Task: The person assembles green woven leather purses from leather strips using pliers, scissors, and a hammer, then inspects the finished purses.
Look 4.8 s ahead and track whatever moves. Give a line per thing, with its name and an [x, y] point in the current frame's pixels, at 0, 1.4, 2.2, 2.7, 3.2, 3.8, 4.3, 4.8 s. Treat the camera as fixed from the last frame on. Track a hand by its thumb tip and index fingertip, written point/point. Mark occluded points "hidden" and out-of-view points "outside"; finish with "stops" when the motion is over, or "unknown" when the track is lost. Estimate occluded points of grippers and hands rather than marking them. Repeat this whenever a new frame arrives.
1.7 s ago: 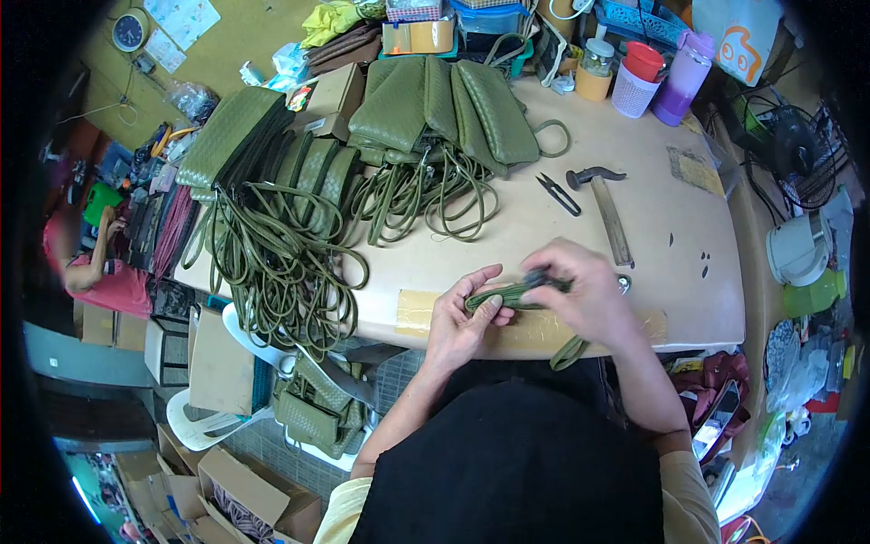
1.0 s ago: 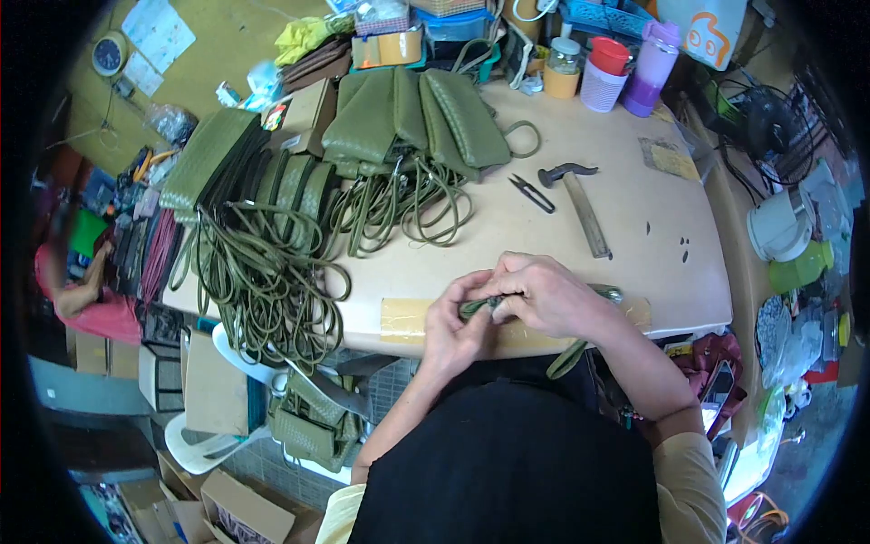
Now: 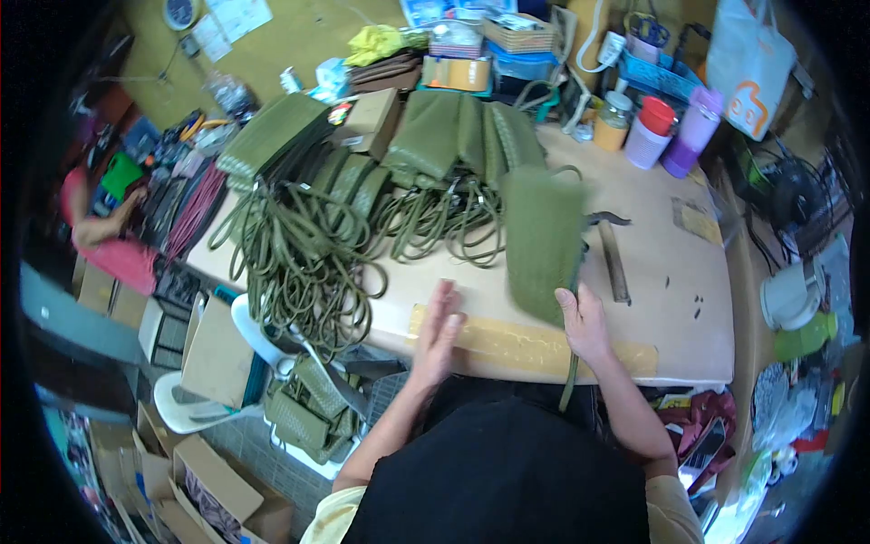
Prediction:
large pile of green purses: [302, 166] [298, 175] [306, 165] [307, 172] [305, 175] [312, 189] [318, 181] [306, 174]
left hand: [453, 314]/[446, 283] [289, 180]/[262, 149] [323, 159]/[296, 108] [303, 173]/[272, 135] [280, 171]/[231, 145] [344, 213]/[293, 163] [354, 189]/[321, 135] [314, 187]/[290, 139]
right hand: [543, 302]/[551, 286] [499, 328]/[497, 326] [503, 328]/[500, 325] [502, 330]/[500, 327] [504, 328]/[501, 325] [502, 326]/[498, 322] [451, 318]/[444, 276] [312, 237]/[341, 202]

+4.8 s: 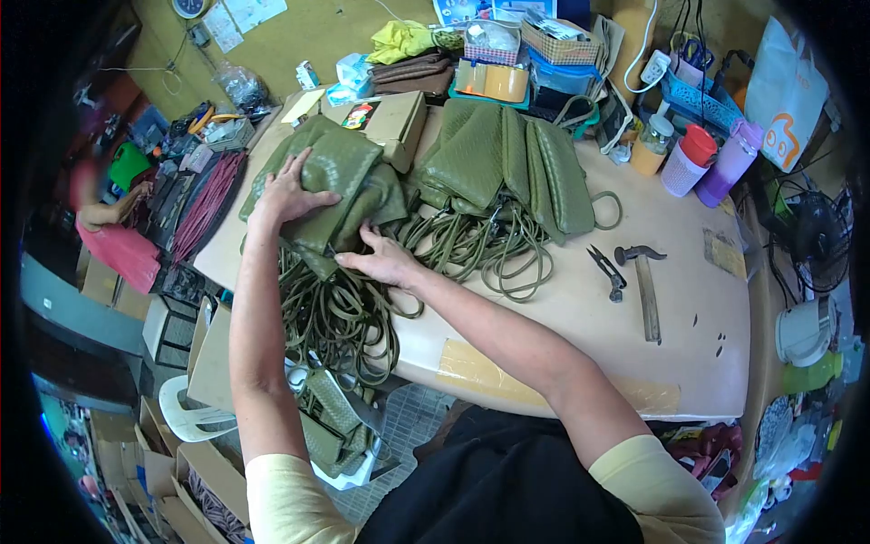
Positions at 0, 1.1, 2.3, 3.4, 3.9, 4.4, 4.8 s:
large pile of green purses: [326, 188] [333, 197] [315, 207] [328, 220] [316, 205] stops
left hand: [335, 203]/[308, 146] [336, 208]/[307, 151] [340, 242]/[308, 175] [341, 230]/[303, 177] [352, 242]/[318, 179] [366, 174]/[342, 130] [454, 195]/[473, 146]
right hand: [335, 264]/[366, 220] [446, 257]/[458, 253] [387, 266]/[393, 270] [392, 170]/[399, 164] [353, 247]/[383, 222] [567, 194]/[593, 161] [571, 196]/[577, 172]

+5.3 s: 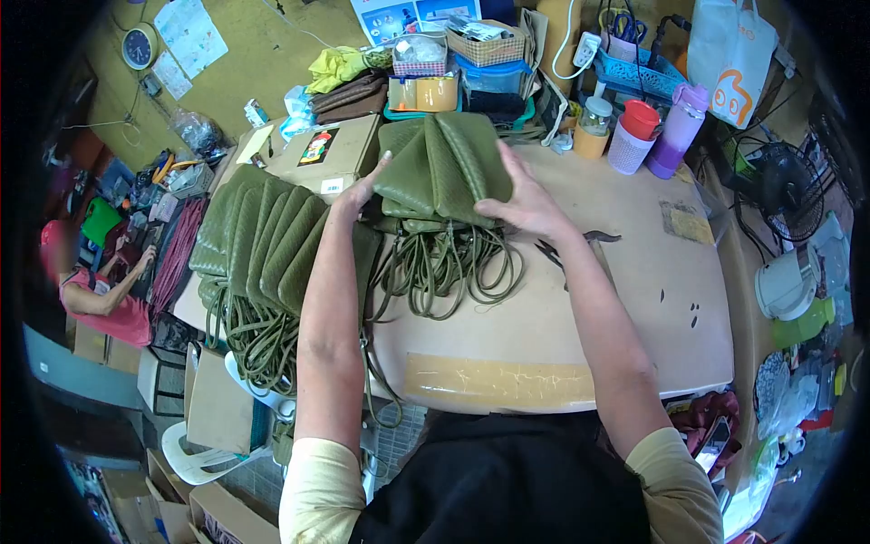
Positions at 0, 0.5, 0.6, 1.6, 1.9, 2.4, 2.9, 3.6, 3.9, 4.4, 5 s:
green woven leather purse: [476, 163] [525, 164] [544, 160] [592, 189] [592, 189] [587, 186] [592, 143] [515, 340] stops
loose pile of green purses: [442, 167] [476, 169] [496, 168] [514, 178] [513, 176] [489, 168] stops
black thread snips: [549, 252] [549, 252] [551, 252] [564, 258] [567, 260] [575, 263] [576, 275] [625, 318] [610, 334] [591, 322] [592, 310]
wooden-handled hammer: [602, 258] [602, 258] [605, 260] [623, 273] [620, 274] [624, 268] stops
left hand: [390, 153]/[376, 174] [424, 160]/[432, 171] [439, 156]/[437, 170] [574, 251]/[605, 221] [525, 246]/[565, 223] [578, 232]/[594, 211] [563, 181]/[554, 185] [407, 344]/[412, 325] [375, 325]/[333, 275] [331, 280]/[258, 251] [304, 269]/[285, 250]
right hand: [474, 212]/[503, 138] [512, 212]/[528, 164] [531, 202]/[548, 161] [579, 278]/[587, 255] [575, 287]/[584, 270] [585, 281]/[590, 265] [582, 285]/[586, 269] [615, 317]/[615, 319] [603, 318]/[594, 329] [578, 329]/[585, 314] [462, 369]/[454, 346]

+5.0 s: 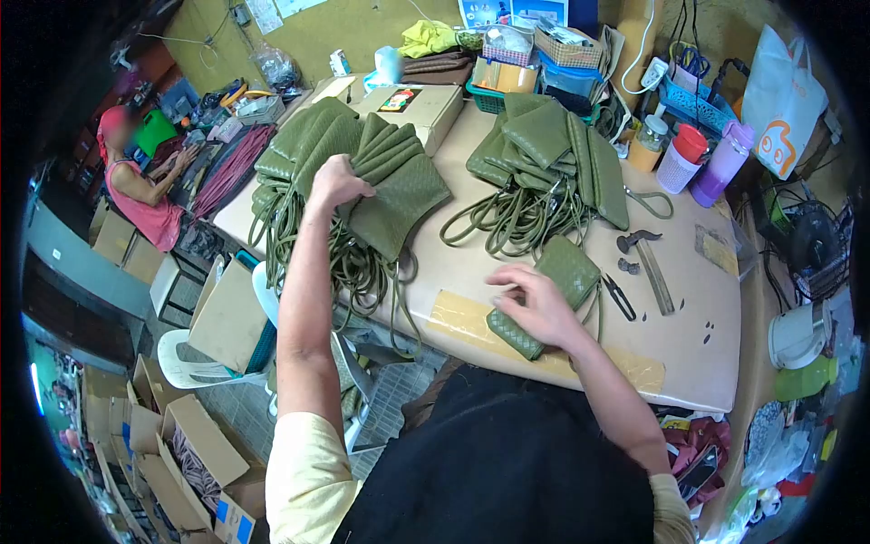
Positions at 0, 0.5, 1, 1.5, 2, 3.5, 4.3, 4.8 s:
green woven leather purse: hidden hidden hidden [420, 188] [421, 194] [417, 200] [451, 209] [457, 201]
large pile of green purses: [347, 170] [317, 160] [317, 160] [345, 161] [352, 166] [347, 173] stops
small bunch of green purses: [394, 184] [432, 212] [474, 211] [377, 177] [383, 181] stops
black thread snips: [618, 296] [618, 296] [618, 296] [618, 296] [618, 296] [618, 296] [486, 202] [458, 214]
left hand: [368, 191]/[353, 173] [411, 245]/[409, 211] [402, 248]/[393, 220] [366, 204]/[350, 181] [354, 166]/[363, 151] [418, 141]/[417, 148] [423, 198]/[428, 211] [431, 196]/[436, 209]
right hand: [495, 303]/[492, 282] [433, 226]/[420, 225] [477, 218]/[472, 208] [369, 191]/[383, 188] [384, 257]/[408, 206] [629, 287]/[633, 277] [459, 217]/[466, 203] [464, 227]/[473, 214]

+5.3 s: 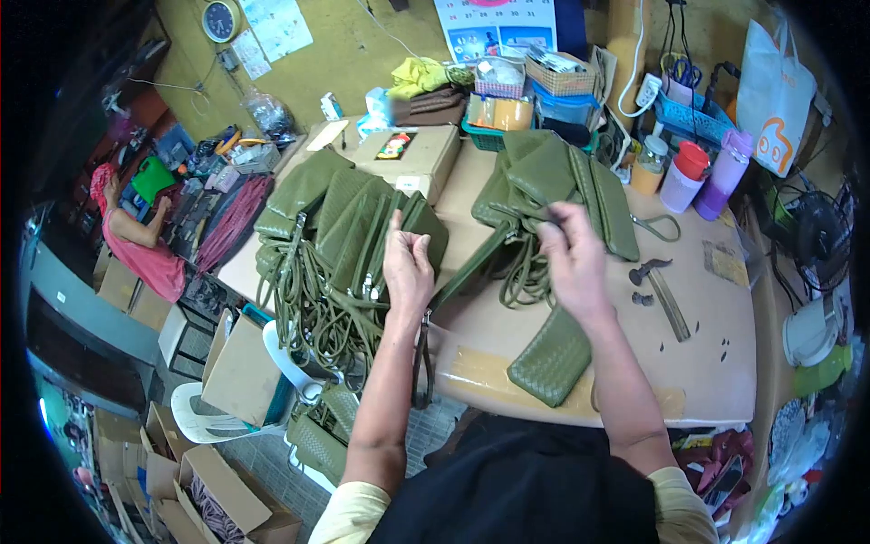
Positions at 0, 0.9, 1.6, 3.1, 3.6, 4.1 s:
green woven leather purse: [556, 351] [556, 351] [582, 344] [623, 336] [618, 341] [607, 311]
green woven leather purse: [469, 269] [483, 275] [436, 258] stops
black thread snips: [551, 220] [674, 347] [624, 324] [611, 337] [656, 311] [658, 361]
left hand: [418, 236]/[416, 240] [448, 327]/[452, 293] [535, 342]/[540, 321] [586, 321]/[595, 298] [609, 348]/[610, 319] [573, 337]/[572, 335]
right hand: [543, 226]/[550, 209] [669, 350]/[680, 337] [620, 329]/[629, 316] [610, 322]/[616, 306] [630, 304]/[630, 316] [625, 363]/[638, 340]

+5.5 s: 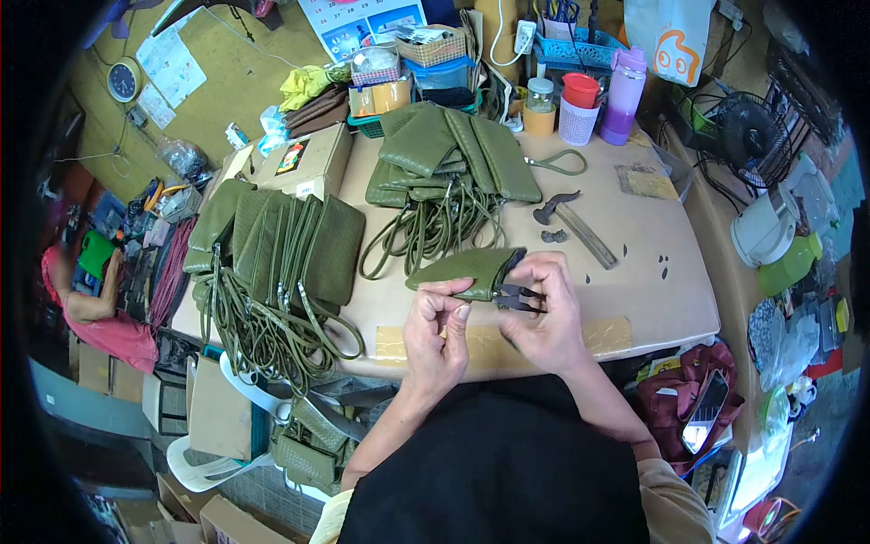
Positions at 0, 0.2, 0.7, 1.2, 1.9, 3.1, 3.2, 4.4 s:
green woven leather purse: [469, 272] [466, 296] [483, 296] [475, 298] [472, 320] [496, 332] [497, 332] [491, 291]
black thread snips: [518, 298] [526, 306] [556, 283] [555, 291] [536, 311] [552, 297] [554, 297] [543, 281]
left hand: [463, 304]/[458, 306] [462, 286]/[453, 287] [500, 309]/[494, 278] [509, 296]/[505, 295] [514, 305]/[509, 306] [391, 272]/[385, 261] [354, 270]/[347, 258] [447, 265]/[444, 271]
right hand: [504, 299]/[516, 273] [496, 305]/[499, 290] [535, 284]/[527, 291] [530, 294]/[523, 301] [536, 321]/[544, 309] [528, 302]/[538, 293] [530, 301]/[540, 292] [529, 272]/[532, 252]

